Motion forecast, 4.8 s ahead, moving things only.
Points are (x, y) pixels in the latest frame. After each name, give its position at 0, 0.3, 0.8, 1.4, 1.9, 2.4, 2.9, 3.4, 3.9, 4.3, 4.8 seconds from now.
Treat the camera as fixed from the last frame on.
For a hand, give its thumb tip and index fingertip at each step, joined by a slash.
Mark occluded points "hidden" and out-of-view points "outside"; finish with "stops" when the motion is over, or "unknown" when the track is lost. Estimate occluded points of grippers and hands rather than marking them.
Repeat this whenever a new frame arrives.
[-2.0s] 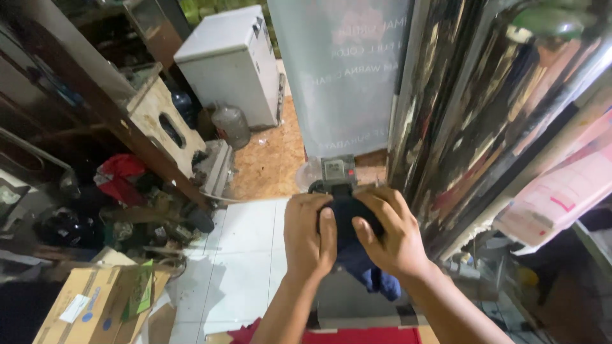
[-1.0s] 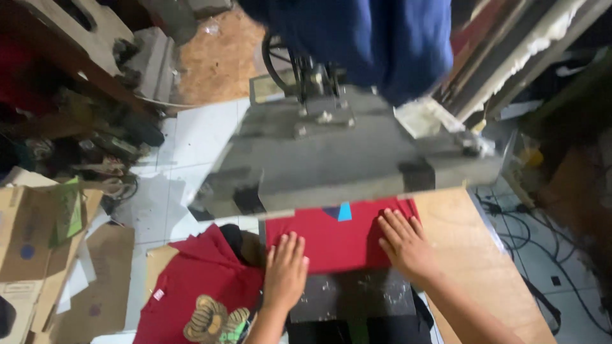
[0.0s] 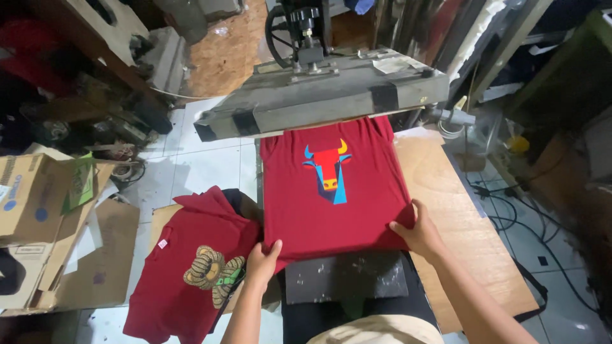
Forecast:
red T-shirt with bull print: (332, 186) (331, 191) (333, 191) (337, 192) (340, 205) (342, 208) (344, 209) (338, 210) (335, 176) (333, 198) (326, 198)
left hand: (283, 239)/(269, 244) (283, 255)/(267, 256) (278, 235)/(274, 231) (282, 226)/(275, 227) (287, 255)/(276, 257) (284, 251)/(278, 253) (280, 226)/(276, 227) (238, 210)/(234, 220) (254, 199)/(251, 203) (286, 242)/(276, 223) (285, 239)/(285, 234)
right hand: (386, 225)/(410, 201) (394, 242)/(419, 216) (408, 217)/(412, 216) (393, 206)/(403, 203) (409, 240)/(416, 233) (416, 245)/(423, 241) (406, 219)/(409, 217) (454, 194)/(462, 194) (433, 188)/(440, 179) (406, 233)/(408, 214) (398, 231)/(398, 227)

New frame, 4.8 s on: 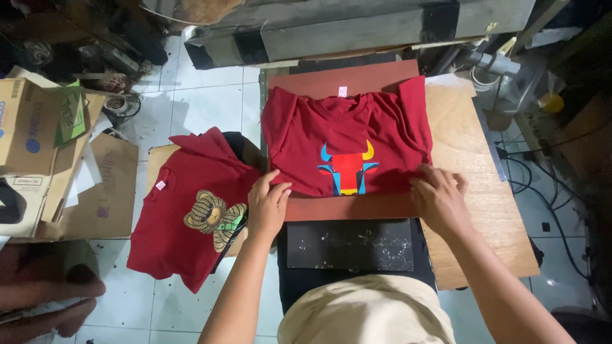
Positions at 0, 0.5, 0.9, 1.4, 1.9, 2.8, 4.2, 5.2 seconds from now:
red T-shirt with bull print: (346, 151) (341, 153) (275, 223) (127, 197) (194, 202) (196, 197) (193, 192) (193, 179)
red T-shirt with teddy bear print: (191, 210) (191, 210) (191, 210) (191, 210) (191, 210) (191, 210) (207, 205) (171, 197)
black T-shirt: (242, 148) (242, 148) (242, 148) (242, 148) (242, 148) (242, 148) (248, 146) (178, 237)
left hand: (289, 190)/(289, 184) (258, 183)/(263, 175) (157, 252)/(148, 250) (71, 306)/(75, 301) (192, 270)/(193, 273) (206, 269)/(197, 248) (217, 228)/(208, 217) (144, 243)/(131, 220)
right hand: (412, 189)/(412, 184) (421, 164)/(408, 150) (342, 137)/(333, 129) (197, 125)/(179, 132) (244, 182)/(246, 184) (250, 207)/(236, 197) (244, 201)/(227, 189) (258, 176)/(231, 154)

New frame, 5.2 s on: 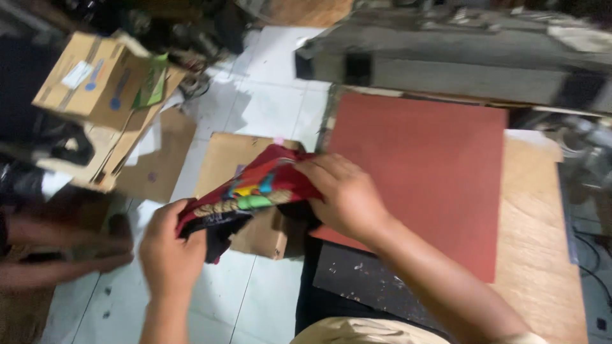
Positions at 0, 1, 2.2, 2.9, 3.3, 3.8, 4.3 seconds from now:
red T-shirt with bull print: (253, 179) (435, 206) (557, 262) (577, 260) outside (490, 311) (430, 156)
red T-shirt with teddy bear print: (247, 203) (438, 266) (517, 269) (554, 270) stops
black T-shirt: (225, 229) hidden (463, 271) hidden hidden hidden hidden
left hand: (193, 226)/(188, 202) (360, 234)/(380, 220) (498, 216)/(511, 218) (521, 265)/(554, 240) (536, 278)/(540, 276) (403, 261)/(396, 252) (323, 180)/(331, 177)
right hand: (315, 193)/(298, 166) (471, 289)/(476, 253) (493, 300)/(501, 300) (572, 296)/(575, 296) outside outside (525, 222)/(518, 211)

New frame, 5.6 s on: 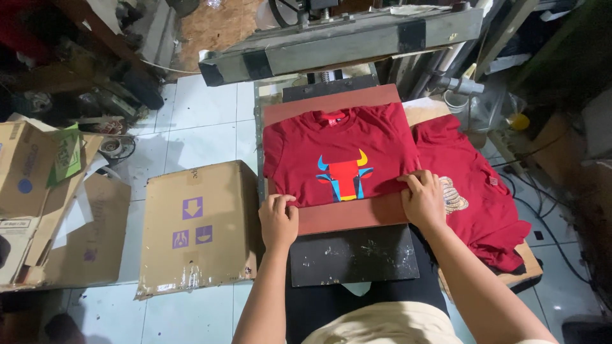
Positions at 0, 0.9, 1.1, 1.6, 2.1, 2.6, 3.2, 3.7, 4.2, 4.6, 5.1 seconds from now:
red T-shirt with bull print: (342, 161) (311, 153) stops
black T-shirt: (516, 270) (516, 270) (516, 270) (516, 270) (516, 270) (516, 270) (516, 270) (516, 270) (478, 194) (466, 204) (467, 202)
plywood board: (430, 113) (430, 113) (430, 113) (430, 113) (430, 113) (430, 113) (430, 113) (430, 113) (481, 152) (462, 156) (465, 152)
left hand: (288, 206)/(293, 202) (287, 208)/(292, 202) (288, 207)/(294, 202) (289, 204)/(295, 199) (301, 205)/(302, 199) (346, 193)/(345, 183) (439, 189)/(439, 182) (496, 180)/(495, 175) (461, 186)/(464, 186) (462, 209)/(463, 200) (452, 187)/(452, 190)
right hand: (406, 190)/(402, 181) (407, 192)/(400, 182) (408, 192)/(400, 182) (478, 224)/(477, 223) (395, 195)/(400, 184) (416, 204)/(418, 192) (456, 198)/(456, 189) (523, 194)/(525, 186) (475, 204)/(488, 206) (461, 217)/(476, 212) (464, 213)/(468, 215)

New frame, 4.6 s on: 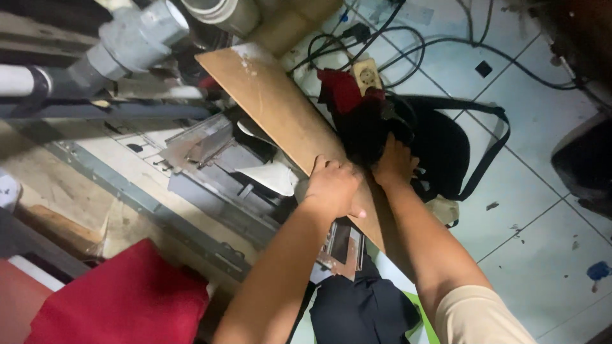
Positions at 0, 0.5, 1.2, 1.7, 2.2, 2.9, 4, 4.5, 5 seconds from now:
black T-shirt: (373, 129) (372, 130) (420, 167) (350, 215) (339, 212) (346, 227) (347, 201) (348, 222) (324, 261)
plywood board: (301, 139) (300, 140) (384, 299) outside (280, 289) (275, 245) (290, 278) (281, 304) (247, 335)
left hand: (362, 213)/(358, 179) (331, 176)/(334, 180) (343, 268)/(347, 267) (250, 328)/(267, 319) (253, 276)/(257, 278) (253, 246)/(263, 236) outside outside outside
right hand: (375, 167)/(390, 139) (374, 168)/(384, 154) (455, 282)/(458, 235) outside/(388, 319) (354, 319)/(358, 292) (343, 258)/(337, 253) (373, 261)/(370, 215) (357, 315)/(344, 265) outside/(299, 316)

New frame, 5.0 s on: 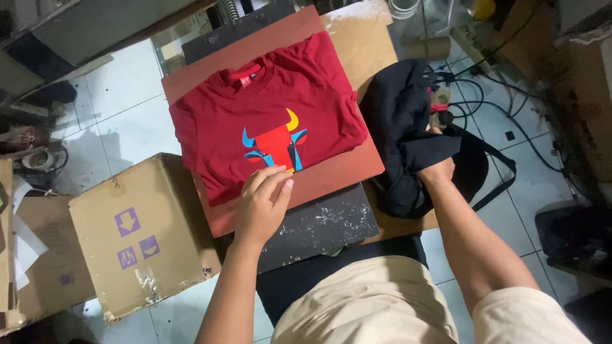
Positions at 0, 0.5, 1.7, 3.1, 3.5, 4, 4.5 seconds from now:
black T-shirt: (406, 136) (398, 143) (403, 143) (394, 140) (413, 141) (444, 133) (444, 123)
plywood board: (373, 119) (374, 123) (373, 124) (373, 121) (380, 122) (408, 116) (403, 114)
left hand: (290, 182)/(291, 174) (284, 191)/(286, 184) (278, 203)/(280, 196) (353, 210)/(357, 205) (369, 189)/(372, 183) (437, 184)/(430, 160) (429, 183)/(416, 160)
right hand: (403, 146)/(400, 130) (401, 145)/(395, 128) (415, 142)/(405, 124) (407, 146)/(420, 147) (436, 142)/(451, 140) (469, 139)/(486, 138) (466, 132)/(484, 131)

